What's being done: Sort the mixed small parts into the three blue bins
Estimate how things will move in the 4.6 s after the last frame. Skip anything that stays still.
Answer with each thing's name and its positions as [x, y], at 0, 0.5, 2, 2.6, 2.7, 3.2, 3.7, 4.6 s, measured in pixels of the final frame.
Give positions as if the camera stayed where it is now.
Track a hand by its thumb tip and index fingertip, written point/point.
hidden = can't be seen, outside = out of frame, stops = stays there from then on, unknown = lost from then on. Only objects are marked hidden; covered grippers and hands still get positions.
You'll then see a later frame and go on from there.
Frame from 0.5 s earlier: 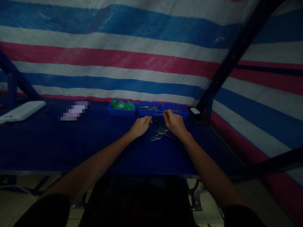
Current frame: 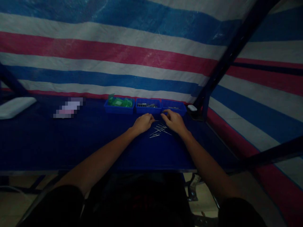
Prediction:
thin metal pin: [156, 120] [159, 113] hidden hidden hidden hidden hidden hidden
left hand: [154, 121]/[153, 122] [154, 121]/[154, 125] [157, 132]/[158, 132] [150, 119]/[152, 118] [151, 119]/[154, 116] [149, 118]/[151, 117] [140, 125]/[141, 127] [150, 127]/[155, 130]
right hand: [162, 117]/[163, 115] [163, 114]/[163, 114] [170, 114]/[174, 109] [155, 123]/[154, 120] [156, 123]/[155, 121] [159, 118]/[160, 121] [161, 118]/[162, 116] [178, 112]/[180, 112]

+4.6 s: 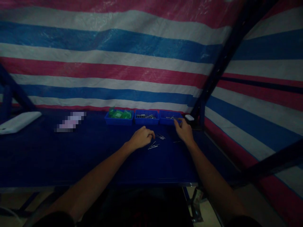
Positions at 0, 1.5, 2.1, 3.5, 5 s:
thin metal pin: hidden hidden hidden [143, 142] [147, 128]
left hand: [150, 136]/[154, 140] [145, 127]/[146, 128] [148, 137]/[150, 134] [139, 142]/[140, 142] [144, 125]/[146, 129]
right hand: [176, 121]/[178, 120] [150, 132]/[150, 133] [169, 116]/[175, 110] [161, 122]/[165, 118] [149, 130]/[148, 130]

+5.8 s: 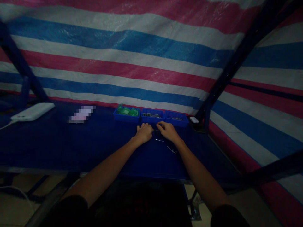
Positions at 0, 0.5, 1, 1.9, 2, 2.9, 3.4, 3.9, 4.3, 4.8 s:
blue plastic bin: [152, 117] [152, 117] [152, 117] [152, 117] [152, 117] [152, 117] [152, 115] [152, 126] [150, 118] [153, 118]
blue plastic bin: [176, 119] [176, 119] [176, 119] [176, 119] [176, 119] [176, 119] [176, 117] [179, 121] [177, 121] [172, 114]
thin metal pin: [171, 150] [171, 150] [171, 150] [173, 152] [171, 151] [151, 127] hidden hidden hidden hidden
left hand: [151, 130]/[151, 132] [151, 123]/[151, 131] [156, 134]/[155, 137] [173, 152]/[172, 150] [171, 149]/[169, 149] [149, 121]/[151, 121] [158, 119]/[156, 116] [149, 137]/[147, 128] [146, 127]/[146, 126] [147, 125]/[151, 126]
right hand: [157, 126]/[156, 126] [158, 126]/[158, 129] [169, 122]/[170, 121] [178, 118]/[182, 117] [171, 120]/[173, 120] [155, 128]/[154, 128] [172, 118]/[173, 119] [185, 127]/[185, 123] [185, 122]/[183, 119] [178, 122]/[176, 115]

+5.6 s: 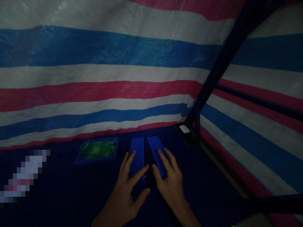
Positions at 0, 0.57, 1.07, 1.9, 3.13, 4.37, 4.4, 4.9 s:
blue plastic bin: [137, 158] [132, 165] [129, 170] [120, 178] [127, 132] [139, 142] stops
blue plastic bin: [157, 155] [160, 156] [161, 158] [167, 159] [151, 151] [166, 137] stops
left hand: [141, 185]/[146, 165] [135, 185]/[125, 166] [125, 194]/[121, 172] [111, 200]/[111, 171] [118, 137]/[106, 123] [139, 150]/[145, 146] [140, 150]/[146, 146] [80, 163]/[74, 148]
right hand: [156, 167]/[159, 151] [160, 171]/[167, 159] [164, 174]/[171, 158] [173, 168]/[176, 154] [162, 157]/[162, 143] [172, 128]/[171, 127] [172, 128]/[171, 127] [176, 150]/[175, 147]

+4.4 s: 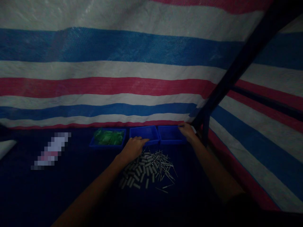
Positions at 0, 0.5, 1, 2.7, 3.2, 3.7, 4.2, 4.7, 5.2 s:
blue plastic bin: [108, 139] [108, 139] [108, 139] [87, 165] [95, 164] [91, 171] [91, 179] [92, 173] [86, 173]
bunch of green plastic packets: [108, 137] [108, 137] [108, 137] [138, 160] [153, 160] [150, 163] stops
small bunch of green packets: hidden hidden hidden [103, 157] [111, 158] [115, 163] [118, 168] [134, 182] [148, 187]
clear packet of small parts: hidden hidden hidden [102, 205] [102, 205] [102, 205] [102, 205] [102, 205] [111, 205]
left hand: [145, 142]/[150, 139] [94, 145]/[89, 132] [95, 149]/[90, 125] [88, 184]/[73, 175] [91, 183]/[83, 172] [87, 195]/[80, 196] [85, 204]/[80, 204] [91, 194]/[81, 192] [88, 194]/[73, 188]
right hand: [178, 126]/[177, 125] [178, 146]/[178, 143] [117, 188]/[120, 178] [131, 165]/[138, 155] [150, 168]/[150, 156] [110, 172]/[120, 146] [115, 172]/[108, 165] [120, 189]/[126, 162] [104, 226]/[104, 205]

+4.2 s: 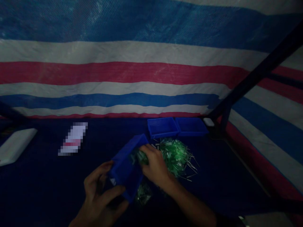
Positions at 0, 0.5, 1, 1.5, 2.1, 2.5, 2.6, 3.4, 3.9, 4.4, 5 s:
blue plastic bin: [129, 167] [126, 160] [120, 159] [127, 161] [130, 165] [129, 162] [130, 162] [123, 127] [123, 126] [130, 123] [129, 124]
small bunch of green packets: [140, 157] [157, 171] [172, 176] stops
clear packet of small parts: [143, 194] [143, 194] [141, 191] [162, 193] stops
left hand: [121, 189]/[120, 190] [124, 180]/[116, 179] [118, 180]/[106, 174] [121, 184]/[116, 174] [123, 187]/[124, 182] [125, 185]/[127, 178] [126, 185]/[129, 180] [113, 138]/[110, 126] [144, 129]/[138, 118] [152, 128]/[149, 118] [150, 131]/[149, 122]
right hand: [144, 162]/[136, 154] [150, 177]/[153, 152] [138, 209]/[135, 190] [142, 160]/[136, 151] [140, 160]/[133, 152] [139, 161]/[138, 155] [135, 162]/[136, 154] [180, 154]/[171, 147] [171, 131]/[173, 121] [171, 126]/[173, 120] [175, 127]/[172, 125]

